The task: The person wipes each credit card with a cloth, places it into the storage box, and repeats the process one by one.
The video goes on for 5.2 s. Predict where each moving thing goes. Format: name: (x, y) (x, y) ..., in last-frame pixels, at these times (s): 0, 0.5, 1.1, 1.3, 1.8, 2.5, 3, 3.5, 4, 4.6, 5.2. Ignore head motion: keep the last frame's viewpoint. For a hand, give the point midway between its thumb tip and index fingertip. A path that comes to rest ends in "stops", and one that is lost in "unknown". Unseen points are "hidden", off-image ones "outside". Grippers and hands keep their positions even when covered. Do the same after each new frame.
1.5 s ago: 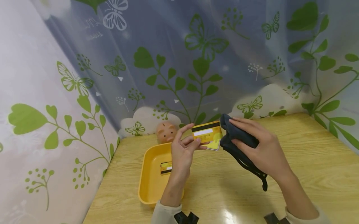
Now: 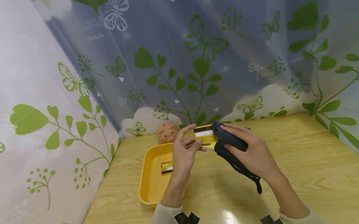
dark blue cloth: (233, 146) (249, 138) (245, 140) (246, 138) (252, 135) (260, 139) (263, 140) (263, 141) (264, 142) (267, 142) (274, 139)
yellow credit card: (208, 134) (206, 131) (176, 135) (168, 139) (163, 151) (162, 161) (166, 165) (168, 166) (170, 167) stops
left hand: (199, 131) (195, 130) (168, 133) (162, 138) (157, 147) (160, 156) (164, 160) (163, 160) (163, 158) (169, 152) (194, 141)
right hand: (222, 136) (237, 127) (233, 128) (235, 127) (241, 126) (248, 128) (251, 128) (251, 128) (251, 128) (253, 129) (263, 126)

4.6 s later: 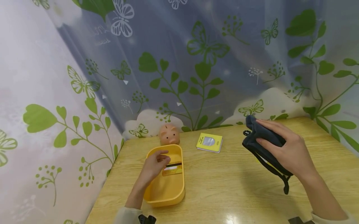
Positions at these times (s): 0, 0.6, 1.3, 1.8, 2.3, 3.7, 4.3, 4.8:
dark blue cloth: (265, 143) (272, 140) (285, 134) (292, 132) (292, 132) (294, 136) (294, 137) (286, 139)
yellow credit card: hidden (261, 154) (261, 154) (261, 154) (261, 154) (260, 156) (255, 162) (249, 151)
left hand: (170, 153) (195, 142) (228, 145) (247, 147) (253, 149) (254, 155) (247, 155) (238, 144)
right hand: (252, 130) (261, 128) (276, 120) (284, 118) (284, 118) (286, 121) (285, 122) (277, 125)

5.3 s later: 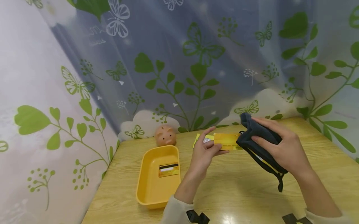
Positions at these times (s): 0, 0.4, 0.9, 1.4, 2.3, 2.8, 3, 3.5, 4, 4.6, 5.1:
dark blue cloth: (259, 141) (240, 145) (228, 154) (226, 157) (246, 146) (239, 149) (228, 154) (222, 158) (232, 152) (244, 144) (220, 159)
yellow credit card: (227, 141) (217, 138) (221, 130) (220, 131) (210, 135) (209, 136) (215, 130) (216, 133) (209, 136) (210, 135) (212, 133)
left hand: (218, 135) (211, 135) (208, 136) (209, 138) (202, 135) (203, 135) (206, 136) (207, 138) (206, 136) (202, 136) (204, 138)
right hand: (250, 127) (230, 134) (215, 143) (214, 146) (233, 133) (226, 137) (216, 143) (210, 147) (219, 141) (231, 133) (209, 147)

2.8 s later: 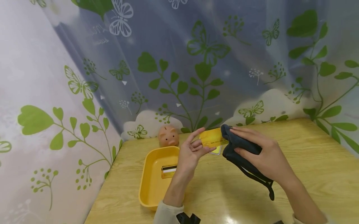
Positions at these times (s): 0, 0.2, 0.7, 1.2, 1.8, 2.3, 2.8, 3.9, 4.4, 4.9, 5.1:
dark blue cloth: (244, 151) (233, 157) (227, 161) (237, 155) (249, 147) (225, 162) (226, 161) (244, 150) (245, 148) stops
yellow credit card: (214, 138) (219, 132) (221, 135) (213, 138) (215, 137) (217, 135) (220, 134) (214, 137) stops
right hand: (231, 139) (221, 145) (214, 149) (224, 142) (237, 134) (213, 149) (214, 149) (231, 136) (234, 134) stops

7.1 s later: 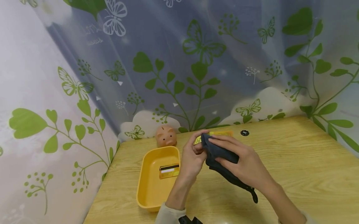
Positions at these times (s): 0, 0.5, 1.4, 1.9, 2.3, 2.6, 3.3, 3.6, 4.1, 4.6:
dark blue cloth: (224, 159) (227, 156) (239, 149) (239, 149) (222, 162) (223, 161) (231, 155) (237, 151) (236, 151) (224, 161)
yellow credit card: (218, 134) (217, 131) (210, 136) (209, 136) (218, 135) (217, 135) (208, 137) (211, 137) (210, 136) (217, 134)
left hand: (207, 139) (207, 136) (202, 134) (201, 134) (207, 141) (207, 139) (206, 136) (204, 135) (203, 134) (206, 139)
right hand: (212, 149) (215, 146) (227, 138) (228, 138) (209, 150) (211, 149) (219, 142) (225, 139) (225, 139) (211, 149)

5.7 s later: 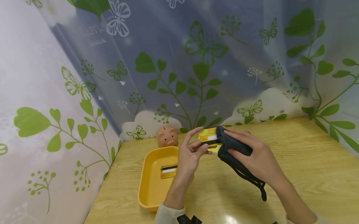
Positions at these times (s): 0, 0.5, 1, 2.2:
dark blue cloth: (237, 152) (242, 149) (244, 148) (258, 157)
yellow credit card: (212, 136) (211, 134) (208, 134) (165, 152)
left hand: (205, 135) (202, 134) (199, 134) (160, 149)
right hand: (225, 140) (230, 136) (232, 135) (243, 143)

